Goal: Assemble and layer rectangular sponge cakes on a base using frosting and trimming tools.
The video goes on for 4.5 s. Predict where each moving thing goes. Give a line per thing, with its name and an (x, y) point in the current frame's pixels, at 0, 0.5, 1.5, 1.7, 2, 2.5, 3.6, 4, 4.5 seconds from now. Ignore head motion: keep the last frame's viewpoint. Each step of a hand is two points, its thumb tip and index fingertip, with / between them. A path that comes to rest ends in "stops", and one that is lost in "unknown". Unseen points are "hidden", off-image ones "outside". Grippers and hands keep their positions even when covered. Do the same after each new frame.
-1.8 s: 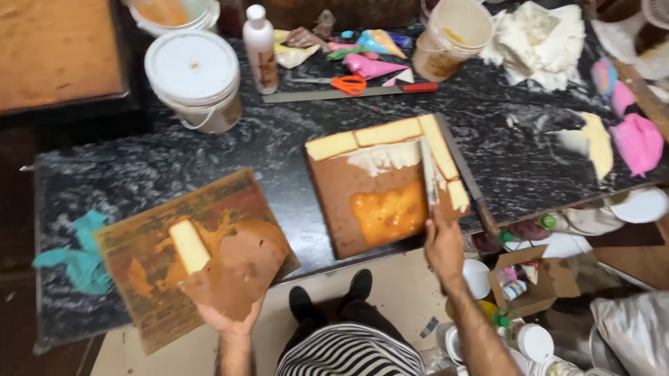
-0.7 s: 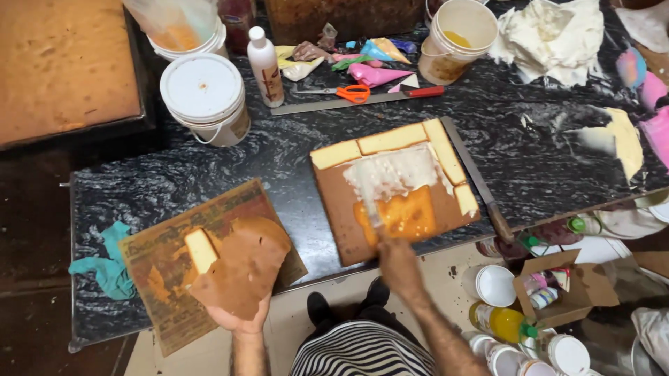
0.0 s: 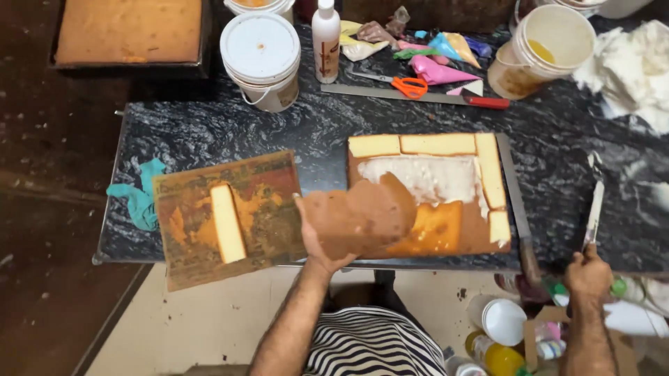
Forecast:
long wooden-handled knife: (517, 209) (550, 192) (366, 204) (366, 208) (371, 225) (547, 184) stops
thin brown cake crust sheet: (358, 217) (355, 231) (353, 205) (353, 205) (350, 204) (367, 212) (363, 212) (361, 207) (361, 207)
brown cake crust strip: hidden hidden hidden hidden hidden hidden hidden (467, 202) (443, 170)
left hand: (294, 202)/(343, 190) (316, 240)/(351, 217) (352, 205)/(336, 189) (357, 204)/(351, 187) (356, 202)/(349, 185) (356, 197)/(328, 189) (363, 218)/(349, 196) (443, 201)/(440, 185) (440, 142)/(431, 128)
right hand: (577, 253)/(588, 243) (528, 254)/(550, 229) (384, 269)/(392, 258) (384, 272)/(394, 261) (392, 292)/(401, 280) (538, 231)/(555, 227) (397, 200)/(395, 192) (499, 178)/(498, 172) (485, 150)/(496, 140)

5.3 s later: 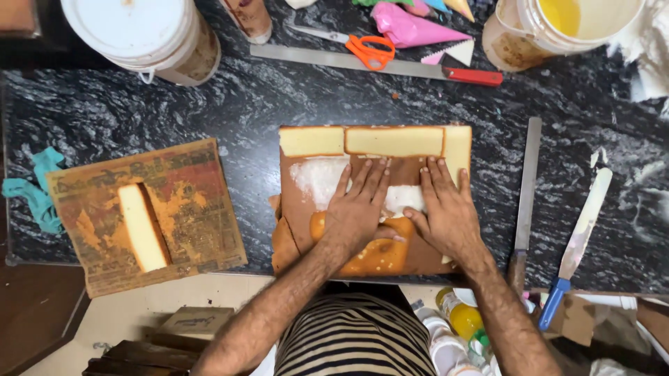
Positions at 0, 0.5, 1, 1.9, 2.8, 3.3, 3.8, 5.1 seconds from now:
thin brown cake crust sheet: (283, 240) (283, 240) (276, 249) (289, 216) (306, 173) (311, 169) (319, 168) (319, 168)
left hand: (398, 244)/(385, 168) (273, 217)/(257, 198) (270, 217)/(259, 206) (286, 218)/(268, 192) (335, 237)/(318, 167) (354, 228)/(329, 158) (354, 247)/(334, 171) (302, 239)/(279, 211)
right hand: (406, 210)/(427, 170) (406, 211)/(411, 196) (267, 272)/(280, 250) (346, 230)/(347, 217) (338, 162)/(351, 149) (340, 156)/(344, 150) (459, 205)/(465, 190) (397, 261)/(400, 237)

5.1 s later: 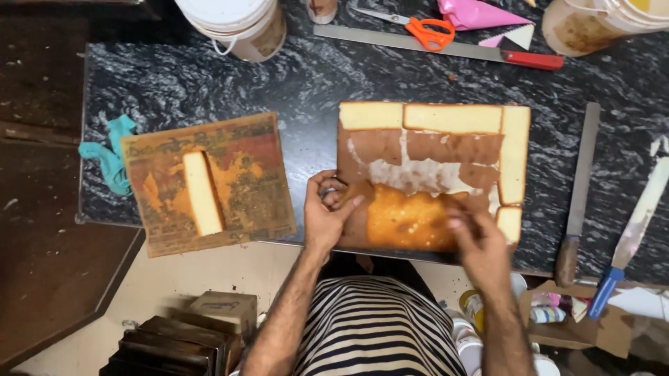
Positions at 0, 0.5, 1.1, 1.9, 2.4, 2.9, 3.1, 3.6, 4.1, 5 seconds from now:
greasy newspaper sheet: (209, 183) (209, 183) (209, 183) (209, 183) (204, 174) (226, 173) (217, 176) (149, 136) (187, 1) (187, 1)
teal cloth: (110, 155) (110, 155) (110, 155) (110, 155) (110, 155) (110, 155) (110, 155) (110, 155) (110, 155) (274, 113)
left hand: (358, 200)/(335, 173) (438, 169)/(444, 149) (464, 223)/(459, 151) (465, 240)/(445, 163) (160, 228)/(132, 222) (148, 191)/(147, 196) (167, 188)/(174, 184) (128, 154)/(147, 138) outside (201, 322)/(207, 291)
right hand: (453, 223)/(457, 202) (456, 179)/(471, 173) (470, 179)/(476, 157) (463, 176)/(482, 146) (298, 211)/(291, 191) (232, 180)/(245, 170) (197, 166)/(209, 156) (139, 186)/(130, 150) (242, 175)/(251, 156) (236, 128)/(246, 92)

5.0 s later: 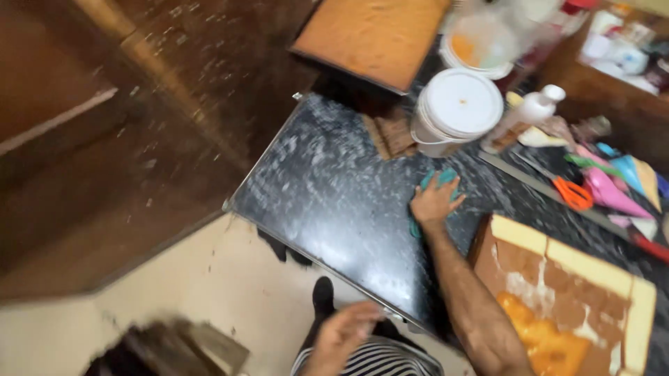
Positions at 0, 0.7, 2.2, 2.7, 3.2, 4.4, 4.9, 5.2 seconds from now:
layered rectangular sponge cake: (559, 308) (559, 308) (559, 308) (559, 308) (559, 308) (559, 308) (559, 308) (612, 304)
teal cloth: (437, 190) hidden outside stops
left hand: (367, 331)/(371, 305) outside outside unknown

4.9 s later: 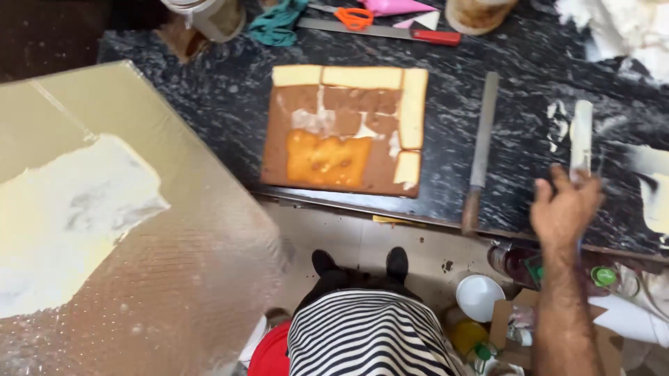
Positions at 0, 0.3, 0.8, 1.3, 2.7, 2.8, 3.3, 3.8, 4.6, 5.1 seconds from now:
blue-handled palette knife: (579, 162) (565, 183) (565, 183) hidden hidden hidden hidden hidden hidden hidden
layered rectangular sponge cake: (345, 131) (316, 133) (287, 120) (261, 2) (135, 121) (114, 127) (127, 152) (127, 154) (91, 129) (75, 146)
silver foil cake board: (301, 195) (231, 198) (135, 203) (137, 140) (160, 190) (179, 187) (216, 189) (181, 178) (232, 143) (232, 143)
right hand: (531, 187)/(541, 174) (434, 155)/(426, 162) (446, 164)/(412, 151) (397, 89)/(371, 76) (180, 126)/(200, 101) (166, 144)/(186, 118) (244, 124)/(247, 97) (227, 133)/(226, 100) (264, 161)/(279, 135) (263, 126)/(276, 103)

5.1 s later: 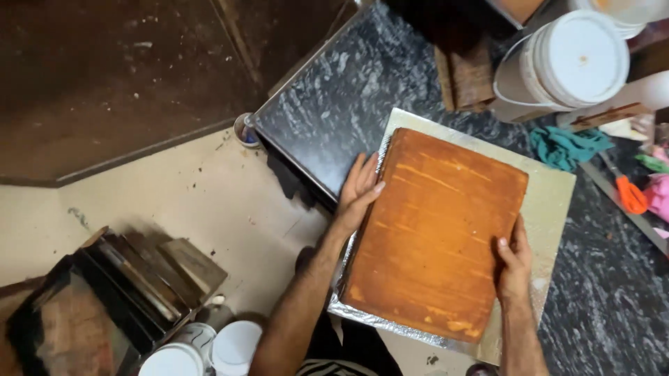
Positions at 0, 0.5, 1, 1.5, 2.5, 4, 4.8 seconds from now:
layered rectangular sponge cake: (436, 235) (438, 226) (441, 232) (443, 239) (432, 220) (447, 250) (436, 234)
left hand: (381, 190)/(364, 156) (365, 225)/(348, 183) (373, 269)/(354, 229) (388, 216)/(370, 173) (398, 156)/(382, 126) (391, 223)/(372, 187) (434, 234)/(432, 192)
right hand: (500, 240)/(515, 214) (515, 264)/(528, 236) (511, 277)/(518, 251) (520, 214)/(537, 189) (511, 216)/(527, 197) (503, 237)/(530, 209) (419, 258)/(456, 232)

